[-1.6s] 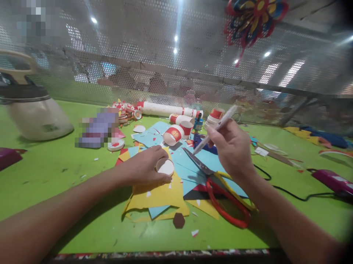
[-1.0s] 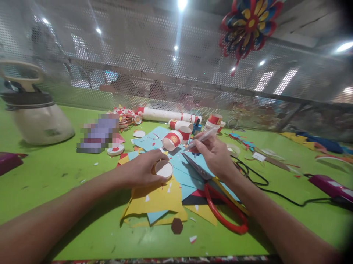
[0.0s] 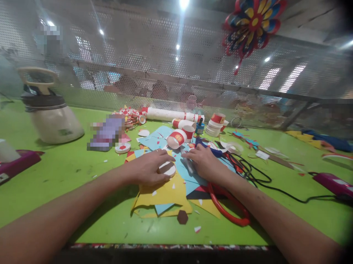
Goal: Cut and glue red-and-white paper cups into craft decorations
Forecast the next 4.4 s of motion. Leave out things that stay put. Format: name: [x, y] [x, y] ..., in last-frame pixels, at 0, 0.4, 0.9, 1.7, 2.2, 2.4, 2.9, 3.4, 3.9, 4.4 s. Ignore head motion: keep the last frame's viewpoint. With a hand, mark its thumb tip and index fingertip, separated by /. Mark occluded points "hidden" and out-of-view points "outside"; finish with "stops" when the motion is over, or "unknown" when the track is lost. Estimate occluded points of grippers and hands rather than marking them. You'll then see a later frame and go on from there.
small brown hexagon piece: [183, 217] [183, 217] [181, 215] [188, 155] [183, 164] [180, 169] [168, 155] [158, 143] hidden hidden
left hand: [169, 178]/[175, 164] [167, 175]/[168, 166] [167, 175]/[172, 163] [167, 173]/[171, 168] [177, 171]/[179, 164] [179, 173]/[180, 171] [171, 155]/[172, 155] [162, 144]/[162, 141] [186, 201]/[179, 206] [185, 201]/[182, 205]
right hand: [196, 162]/[182, 159] [196, 152]/[190, 152] [186, 225]/[181, 220] [187, 158]/[188, 164] [182, 168]/[188, 174] [181, 171]/[190, 178] [191, 146]/[194, 154] [209, 139]/[211, 138] [212, 149]/[213, 144] [211, 152]/[212, 147]

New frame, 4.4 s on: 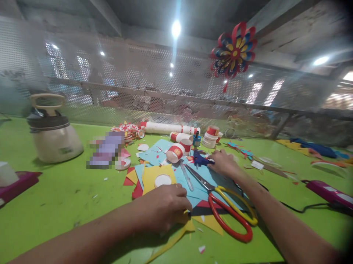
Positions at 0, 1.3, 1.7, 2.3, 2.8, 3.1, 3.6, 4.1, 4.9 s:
white paper cup base: [163, 181] [164, 182] [169, 176] [169, 160] [167, 156] [166, 157] [167, 159] [168, 161] [170, 164]
large scissors with red and yellow handles: [211, 190] [211, 190] [211, 189] [216, 189] [223, 198] [215, 201] [212, 205] [214, 207] [218, 211]
left hand: [188, 217]/[185, 222] [167, 188]/[165, 180] [172, 184]/[173, 170] [171, 171]/[177, 154] [169, 162]/[173, 150] [167, 163]/[173, 150] [169, 168]/[174, 153] [170, 169]/[177, 155] [171, 172]/[179, 160]
right hand: [209, 164]/[210, 158] [198, 164]/[202, 169] [238, 215]/[222, 205] [226, 202]/[217, 191] [230, 220]/[221, 208] [223, 233]/[214, 214] [216, 232]/[209, 219] [216, 234]/[205, 217] [223, 239]/[207, 213]

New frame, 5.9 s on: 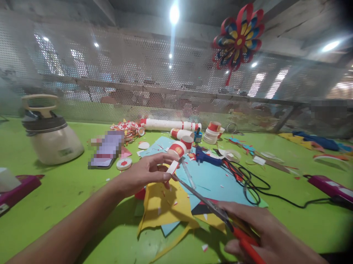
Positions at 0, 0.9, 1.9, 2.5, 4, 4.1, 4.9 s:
white paper cup base: [172, 168] [173, 171] [173, 175] [174, 177] stops
large scissors with red and yellow handles: [220, 213] [222, 215] [226, 217] [225, 218] stops
left hand: [174, 176]/[182, 163] [174, 178]/[182, 166] [174, 186]/[183, 169] [174, 187]/[184, 170] stops
right hand: [222, 243]/[205, 207] [223, 245]/[210, 215] [235, 253]/[210, 215] [237, 253]/[212, 220] [239, 255]/[210, 225] stops

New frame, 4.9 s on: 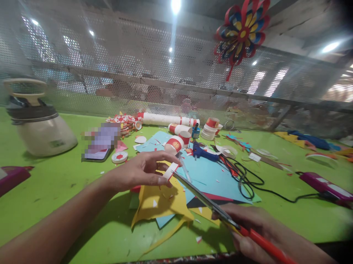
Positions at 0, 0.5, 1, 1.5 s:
right hand: [234, 245]/[205, 218] [233, 248]/[206, 215] [233, 244]/[206, 220] [227, 246]/[212, 236]

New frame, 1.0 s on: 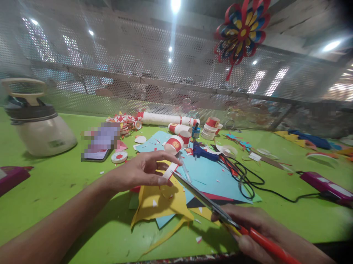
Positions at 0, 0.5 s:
right hand: [233, 245]/[206, 220] [227, 247]/[212, 236]

